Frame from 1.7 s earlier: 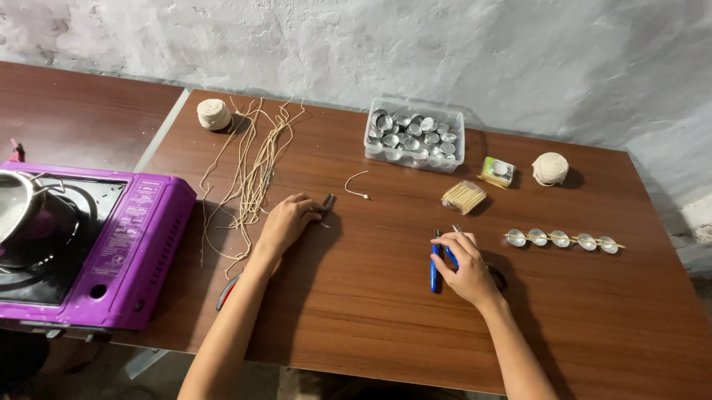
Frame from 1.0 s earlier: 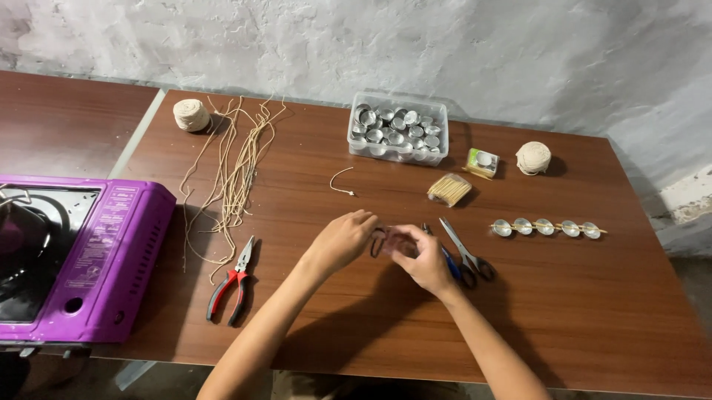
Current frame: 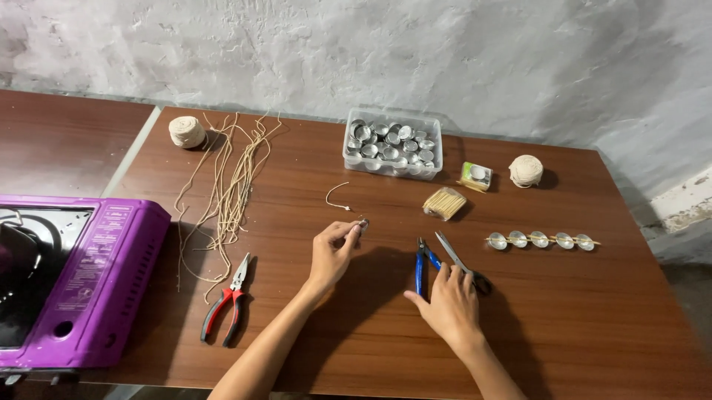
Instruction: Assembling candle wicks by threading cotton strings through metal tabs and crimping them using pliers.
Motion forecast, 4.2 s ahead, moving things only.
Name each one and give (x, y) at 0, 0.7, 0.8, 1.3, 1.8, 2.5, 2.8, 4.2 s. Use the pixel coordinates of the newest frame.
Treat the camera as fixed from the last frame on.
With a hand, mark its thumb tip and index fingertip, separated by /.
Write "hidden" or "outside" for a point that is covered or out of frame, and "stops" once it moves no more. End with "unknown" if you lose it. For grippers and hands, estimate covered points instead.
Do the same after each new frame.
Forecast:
small coil of dark wire: (362, 224) (372, 236) (374, 237) (376, 238) (376, 237) (375, 239) (376, 239) (377, 249)
blue-handled wire cutters: (425, 261) (401, 271) (398, 264) (394, 262) (398, 263) (397, 265) (397, 265) (405, 261)
left hand: (358, 229)/(365, 224) (368, 238)/(373, 231) (368, 240)/(375, 233) (372, 243)/(378, 235) (371, 241)/(378, 233) (372, 243)/(379, 235) (371, 242)/(378, 235) (380, 254)/(383, 246)
right hand: (406, 293)/(446, 269) (426, 279)/(406, 280) (421, 271)/(396, 272) (412, 274)/(389, 271) (411, 274)/(392, 271) (407, 276)/(390, 274) (408, 275)/(389, 272) (414, 275)/(403, 276)

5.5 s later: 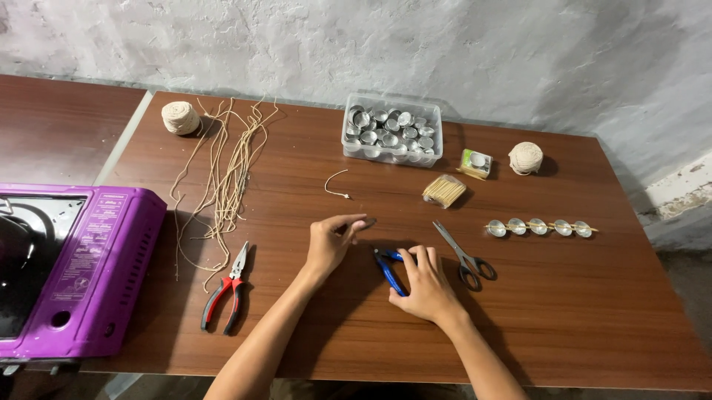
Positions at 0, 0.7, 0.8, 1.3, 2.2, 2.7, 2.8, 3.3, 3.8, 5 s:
small coil of dark wire: (366, 223) (387, 244) (388, 242) (395, 237) (387, 234) (349, 243) stops
blue-handled wire cutters: (389, 264) (395, 270) (395, 270) (395, 270) (395, 270) (395, 270) (395, 270) (379, 264) (295, 245) (280, 237)
left hand: (363, 223)/(365, 215) (385, 243)/(381, 239) (380, 236)/(377, 236) (375, 230)/(373, 233) (386, 236)/(384, 235) (343, 236)/(338, 232) (343, 236)/(337, 226) (385, 267)/(361, 258) (287, 252)/(280, 247) (332, 225)/(332, 220)
right hand: (391, 294)/(400, 253) (399, 244)/(397, 238) (401, 243)/(399, 238) (408, 238)/(407, 234) (396, 239)/(396, 234) (418, 253)/(418, 248) (405, 266)/(407, 257) (396, 276)/(399, 266) (411, 252)/(410, 247) (422, 246)/(424, 243)

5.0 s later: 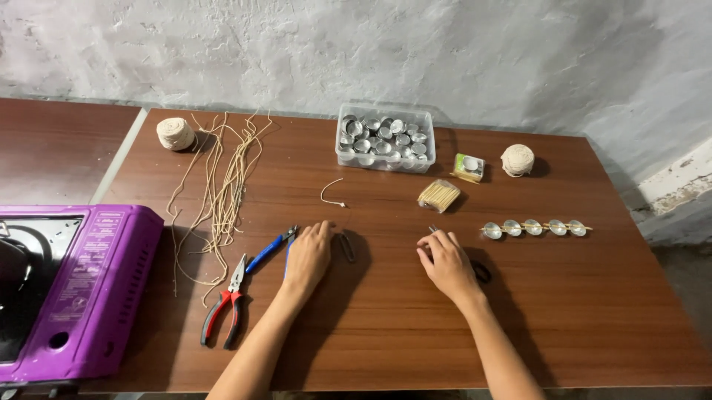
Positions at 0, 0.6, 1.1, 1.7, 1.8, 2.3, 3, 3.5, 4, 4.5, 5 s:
aluminium tealight cup: hidden hidden hidden hidden hidden (357, 145) (389, 140) (393, 264) (389, 275) stops
left hand: (330, 234)/(330, 229) (334, 235)/(331, 233) (336, 238)/(333, 234) (335, 237)/(333, 234) (335, 237)/(333, 234) (335, 237)/(333, 234) (336, 236)/(333, 233) (338, 234)/(332, 230) (356, 253)/(333, 238) (343, 246)/(329, 229) (354, 249)/(336, 227)
right hand: (421, 252)/(422, 248) (386, 147)/(392, 135) (383, 149)/(379, 142) (367, 147)/(370, 139) (361, 151)/(366, 140) (352, 157)/(347, 148) (380, 150)/(384, 141) (397, 263)/(395, 253) (429, 242)/(425, 234) (422, 258)/(423, 256) (429, 198)/(426, 196)

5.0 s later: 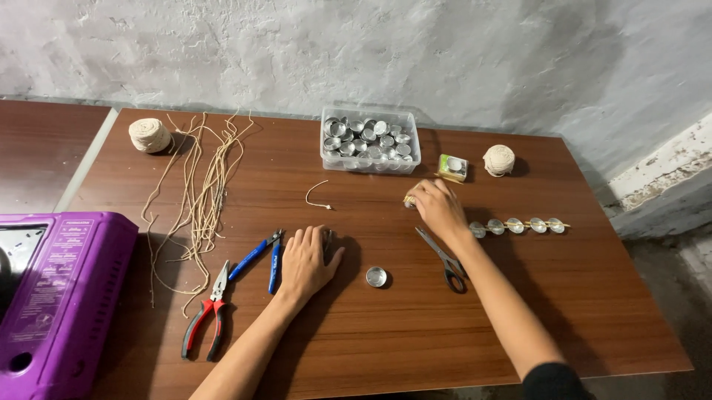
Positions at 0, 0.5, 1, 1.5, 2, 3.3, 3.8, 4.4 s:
wooden toothpick: hidden hidden hidden hidden hidden (405, 215) (382, 223) (358, 230)
left hand: (341, 252)/(323, 229) (339, 252)/(321, 229) (340, 253)/(322, 230) (341, 255)/(323, 230) (341, 255)/(323, 230) (332, 250)/(319, 234) (307, 240)/(300, 237) (316, 240)/(304, 226)
right hand: (415, 199)/(411, 196) (409, 202)/(410, 198) (408, 201)/(411, 200) (409, 205)/(409, 200) (408, 204)/(409, 200) (407, 215)/(410, 208) (386, 219)/(389, 219) (364, 227)/(363, 221)

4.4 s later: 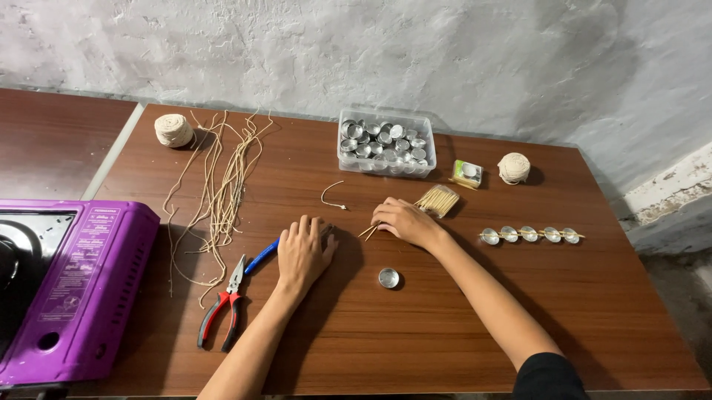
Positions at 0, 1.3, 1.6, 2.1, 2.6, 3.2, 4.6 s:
wooden toothpick: (367, 230) (364, 240) (360, 245) (369, 238) (388, 249) (398, 254) (387, 255)
wooden toothpick: (372, 232) (365, 241) (361, 246) (371, 240) (390, 249) (399, 254) (388, 256)
left hand: (330, 240)/(319, 225) (363, 241)/(362, 239) (356, 236)/(358, 239) (375, 237)/(372, 232) (392, 246)/(392, 238) (401, 259)/(402, 253) (391, 259)/(390, 256)
right hand: (378, 230)/(376, 223) (367, 252)/(369, 251) (396, 254)/(398, 248) (422, 268)/(428, 267) (412, 265)/(421, 262) (411, 275)/(417, 272) (399, 254)/(398, 254)

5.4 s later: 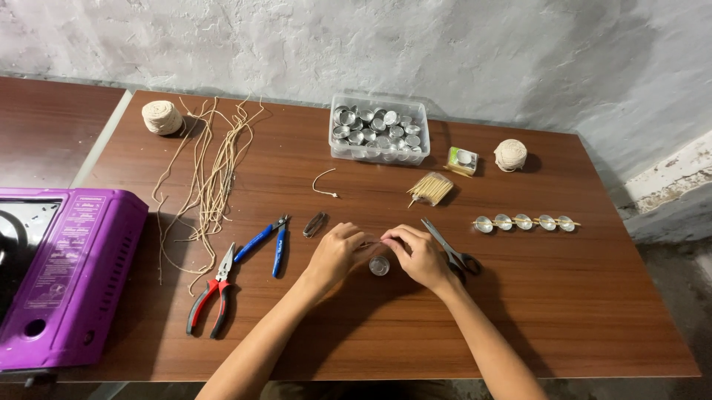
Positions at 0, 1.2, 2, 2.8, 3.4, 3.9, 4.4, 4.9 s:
wooden toothpick: (374, 242) hidden (381, 241) (373, 256) (379, 255) (388, 232) (373, 267) hidden
wooden toothpick: (375, 243) hidden (382, 242) (375, 257) (380, 256) (389, 233) (375, 267) hidden
left hand: (375, 248)/(373, 244) (382, 244)/(380, 240) (385, 245)/(382, 235) (378, 249)/(372, 253) (372, 250)/(364, 249) (388, 251)/(363, 244) (371, 250)/(371, 252) (376, 254)/(371, 259)
right hand: (383, 240)/(382, 240) (386, 242)/(379, 242) (390, 241)/(386, 243) (385, 251)/(383, 258) (388, 259)/(385, 255) (399, 234)/(394, 241) (385, 266)/(389, 275) (393, 249)/(389, 248)

